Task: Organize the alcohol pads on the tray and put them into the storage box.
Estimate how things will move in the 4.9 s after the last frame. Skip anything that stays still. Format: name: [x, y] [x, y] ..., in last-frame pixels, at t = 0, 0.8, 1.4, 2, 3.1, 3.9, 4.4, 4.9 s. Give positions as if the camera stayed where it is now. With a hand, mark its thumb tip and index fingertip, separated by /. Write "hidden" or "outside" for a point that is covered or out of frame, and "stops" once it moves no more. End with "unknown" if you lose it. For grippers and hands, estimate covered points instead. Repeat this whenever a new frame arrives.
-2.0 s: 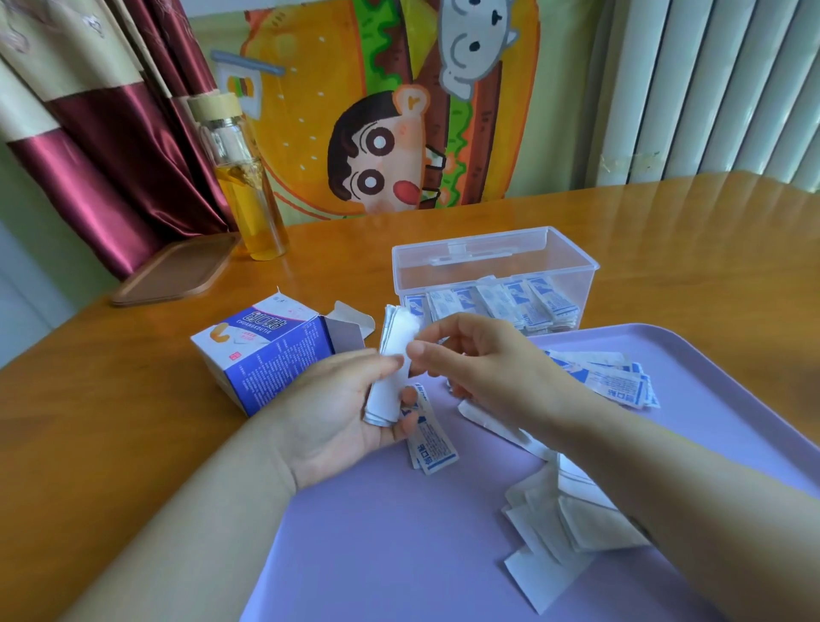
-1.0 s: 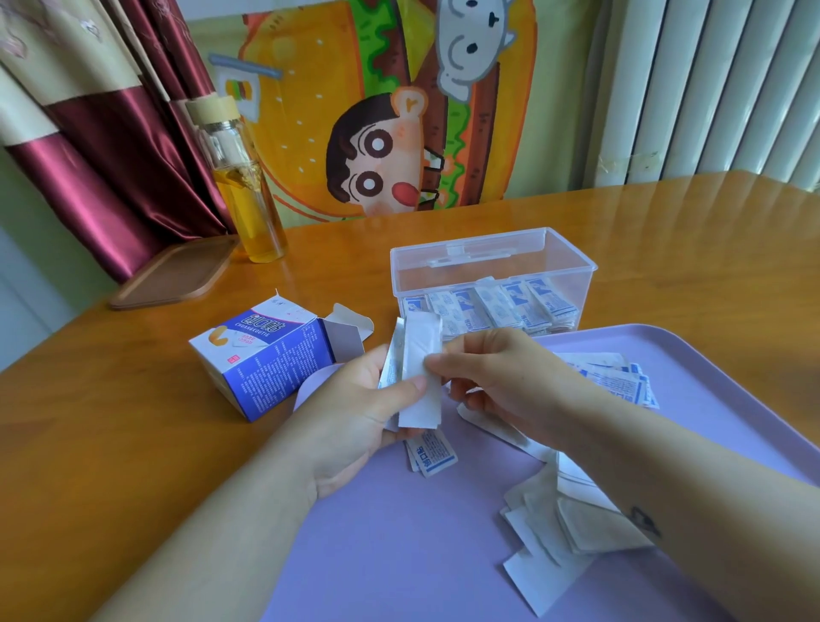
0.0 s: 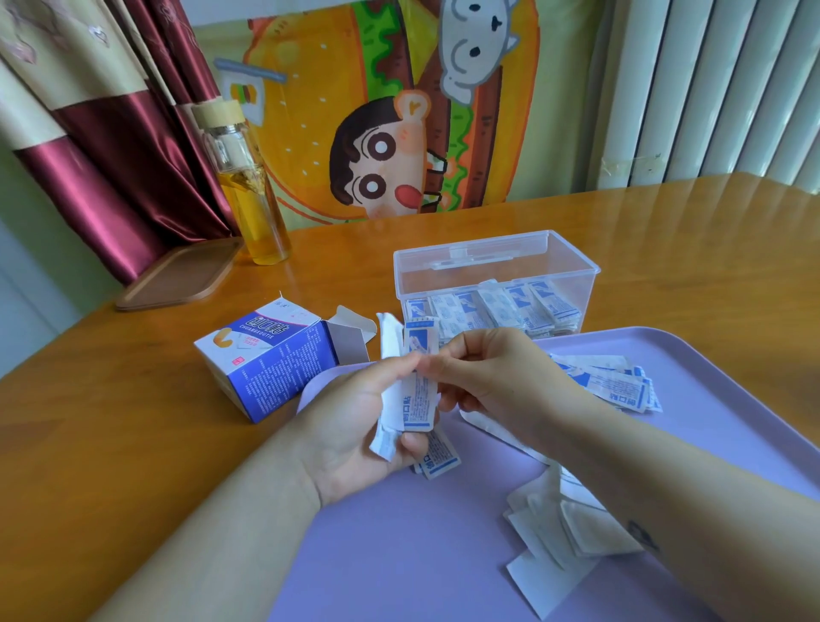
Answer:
small stack of blue-printed pads: [438, 457] [438, 457] [438, 457] [438, 457] [379, 417] [404, 443] [400, 454] [404, 444]
blue-printed pad packet: [419, 375] [418, 388] [411, 348] [406, 426] hidden hidden hidden hidden
pale patterned pad packet: [388, 387] [387, 426] [327, 359] [334, 373] [361, 376] [374, 400] [359, 377] [364, 404]
left hand: [430, 355]/[452, 348] [450, 393]/[463, 391] [339, 319]/[362, 307] [365, 333]/[377, 320] [399, 407]/[393, 390] [406, 420]/[401, 413] [401, 405]/[390, 399] [393, 433]/[384, 423]
right hand: [413, 356]/[434, 377] [408, 349]/[430, 364] [428, 338]/[407, 339] [404, 388]/[402, 354] [425, 408]/[426, 403] [442, 439]/[435, 435] [455, 441]/[445, 440] [445, 452]/[429, 428]

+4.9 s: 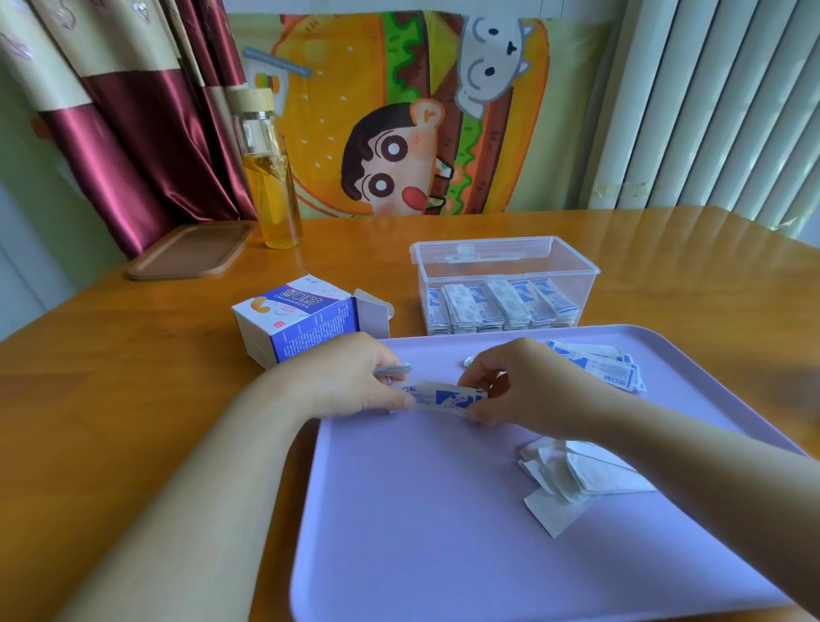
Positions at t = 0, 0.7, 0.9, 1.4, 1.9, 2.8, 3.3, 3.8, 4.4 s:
small stack of blue-printed pads: [439, 398] [477, 206] [469, 230] [441, 270] [435, 303] [435, 303] hidden hidden hidden
pale patterned pad packet: [392, 371] [377, 252] [404, 249] [411, 253] [410, 253] [408, 250] [452, 242] [475, 209] [456, 280]
left hand: [419, 396]/[408, 390] [411, 245]/[417, 258] [428, 251]/[432, 261] [424, 255]/[436, 263] [426, 257]/[436, 263] [417, 251]/[433, 261] [474, 243]/[490, 250] [443, 227]/[454, 223] [412, 256]/[435, 239]
right hand: [466, 413]/[453, 392] [485, 195]/[491, 190] [478, 224]/[478, 221] [442, 276]/[438, 273] [434, 269]/[429, 258] [453, 241]/[440, 247] [469, 215]/[473, 213] [484, 203]/[484, 198] [456, 278]/[443, 269]

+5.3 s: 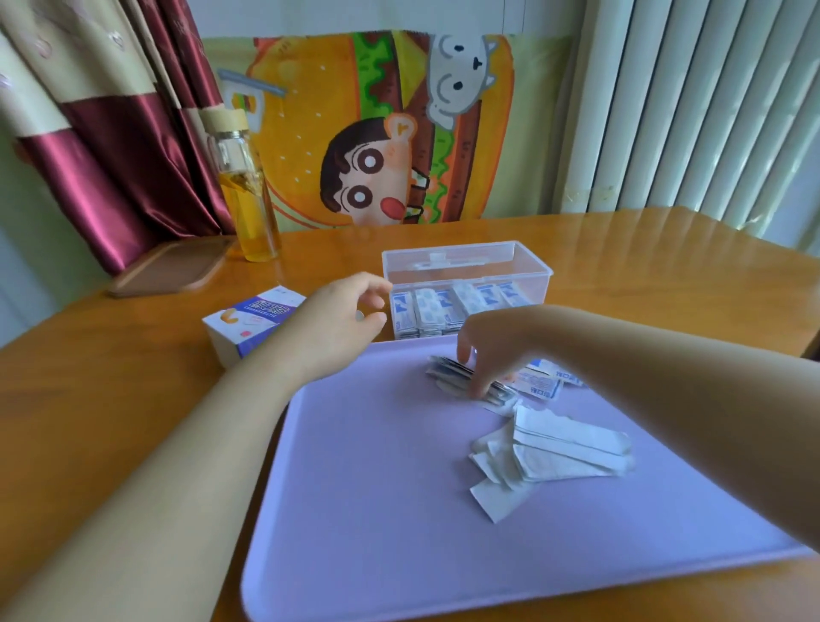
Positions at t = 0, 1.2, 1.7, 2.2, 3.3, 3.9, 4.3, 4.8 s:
bunch of blue-printed pads: [471, 380] [421, 339] [415, 330] [406, 319] [409, 346] [416, 335] [392, 355] [394, 377]
pale patterned pad packet: hidden [390, 350] [370, 334] [346, 322] [361, 331] [359, 297] [343, 306] [370, 349]
left hand: [385, 306]/[396, 281] [403, 336]/[428, 326] [415, 329]/[418, 317] [397, 319]/[390, 302] [413, 344]/[416, 323] [389, 312]/[397, 319] [368, 314]/[373, 321] [374, 363]/[375, 362]
right hand: [468, 398]/[476, 372] [407, 341]/[404, 344] [398, 348]/[417, 344] [422, 324]/[416, 333] [400, 345]/[392, 352] [398, 313]/[410, 341] [405, 344]/[405, 346] [403, 376]/[394, 356]

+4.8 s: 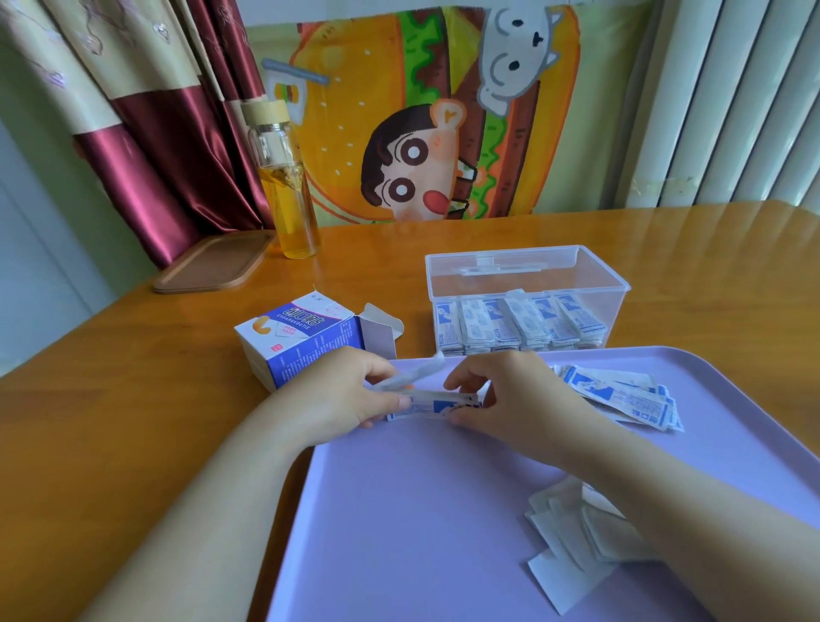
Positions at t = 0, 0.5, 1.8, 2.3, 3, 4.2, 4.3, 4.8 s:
bunch of blue-printed pads: [436, 404] [450, 328] [445, 321] [445, 321] [445, 321] hidden hidden hidden
pale patterned pad packet: [410, 373] [410, 301] [404, 224] [478, 246] [474, 319] hidden hidden hidden
few blue-printed pads with white backs: [527, 429] [527, 429] [527, 429] [527, 429] [527, 429] [475, 344] [466, 343] [453, 370]
left hand: [415, 389]/[415, 387] [422, 310]/[422, 332] [415, 237]/[428, 243] [442, 241]/[436, 230] [431, 238]/[427, 224] [428, 311]/[425, 291] [464, 326]/[470, 314] [452, 343]/[471, 336]
right hand: [447, 405]/[436, 380] [459, 324]/[462, 328] [454, 266]/[448, 257] [482, 228]/[478, 226] [475, 258]/[469, 252] [460, 352]/[478, 345] [458, 348]/[472, 346] [450, 355]/[461, 331]

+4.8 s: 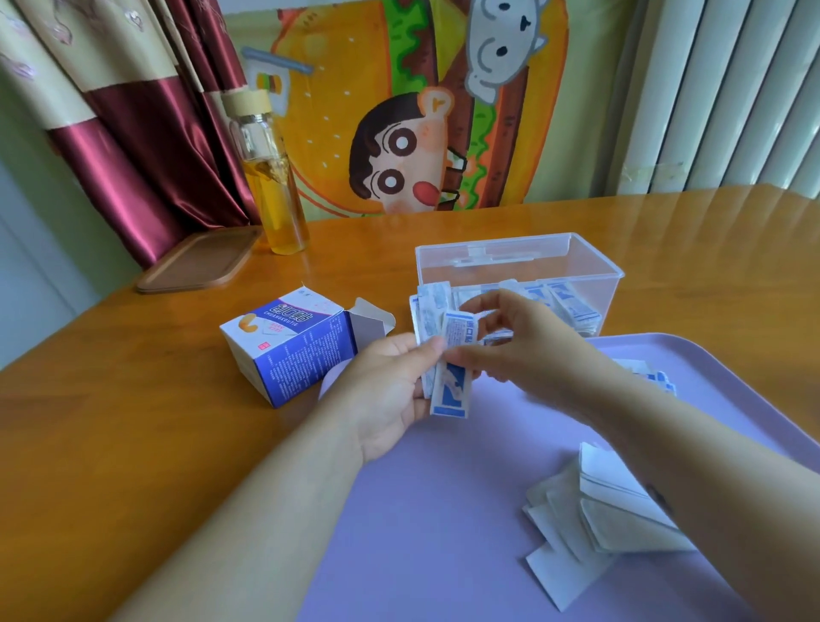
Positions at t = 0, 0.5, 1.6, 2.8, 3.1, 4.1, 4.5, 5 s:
few blue-printed pads with white backs: [446, 363] [446, 364] [379, 332] [361, 326] [385, 320] [425, 291] [428, 311] [428, 311]
pale patterned pad packet: [434, 318] [449, 324] [472, 403] [458, 312] stops
left hand: [445, 335]/[464, 328] [442, 330]/[454, 329] [401, 315]/[414, 303] [402, 312]/[417, 310] [437, 318]/[455, 324] [417, 304]/[422, 266] [424, 308]/[427, 271] [424, 309]/[429, 280]
right hand: [442, 348]/[454, 323] [451, 345]/[468, 359] [466, 384]/[471, 373] [467, 253]/[474, 251] [398, 295]/[388, 288] [444, 276]/[437, 274] [446, 280]/[432, 281] [468, 271]/[463, 284]

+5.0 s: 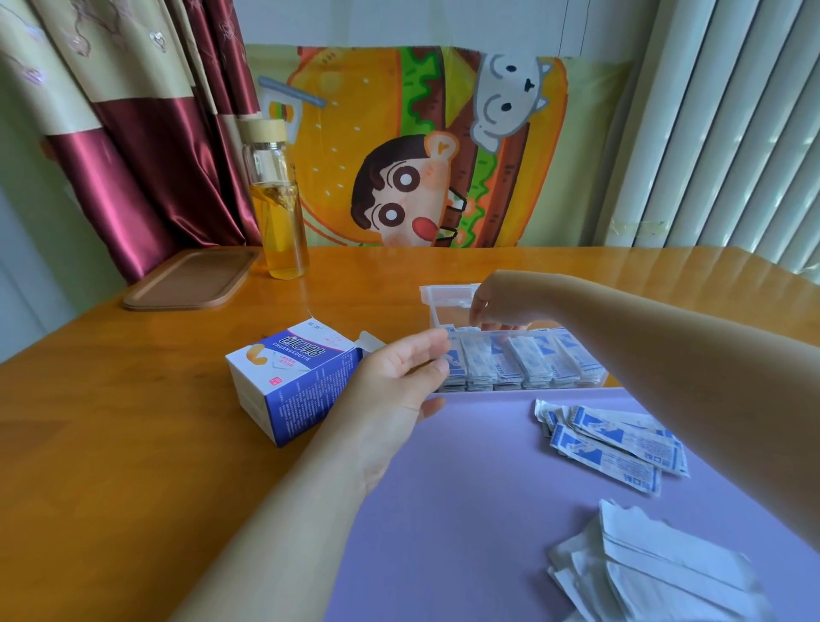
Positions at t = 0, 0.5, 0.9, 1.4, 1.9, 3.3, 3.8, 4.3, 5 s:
pile of white-backed pads: [653, 566] [653, 566] [653, 566] [655, 583] [623, 568] [498, 424] [488, 471] [489, 469] [500, 478]
left hand: [448, 355]/[458, 328] [449, 356]/[465, 334] [459, 369]/[479, 353] [460, 379]/[479, 363] [457, 369]/[473, 354] [476, 421]/[498, 409] [438, 435]/[454, 398] [455, 464]/[454, 398] [468, 476]/[450, 451]
right hand: [479, 313]/[472, 326] [496, 281]/[484, 291] [665, 612]/[579, 495] [652, 605]/[599, 521] [627, 595]/[574, 517] [525, 412]/[506, 399] [485, 434]/[479, 405] [470, 450]/[477, 436] [494, 387]/[503, 396]

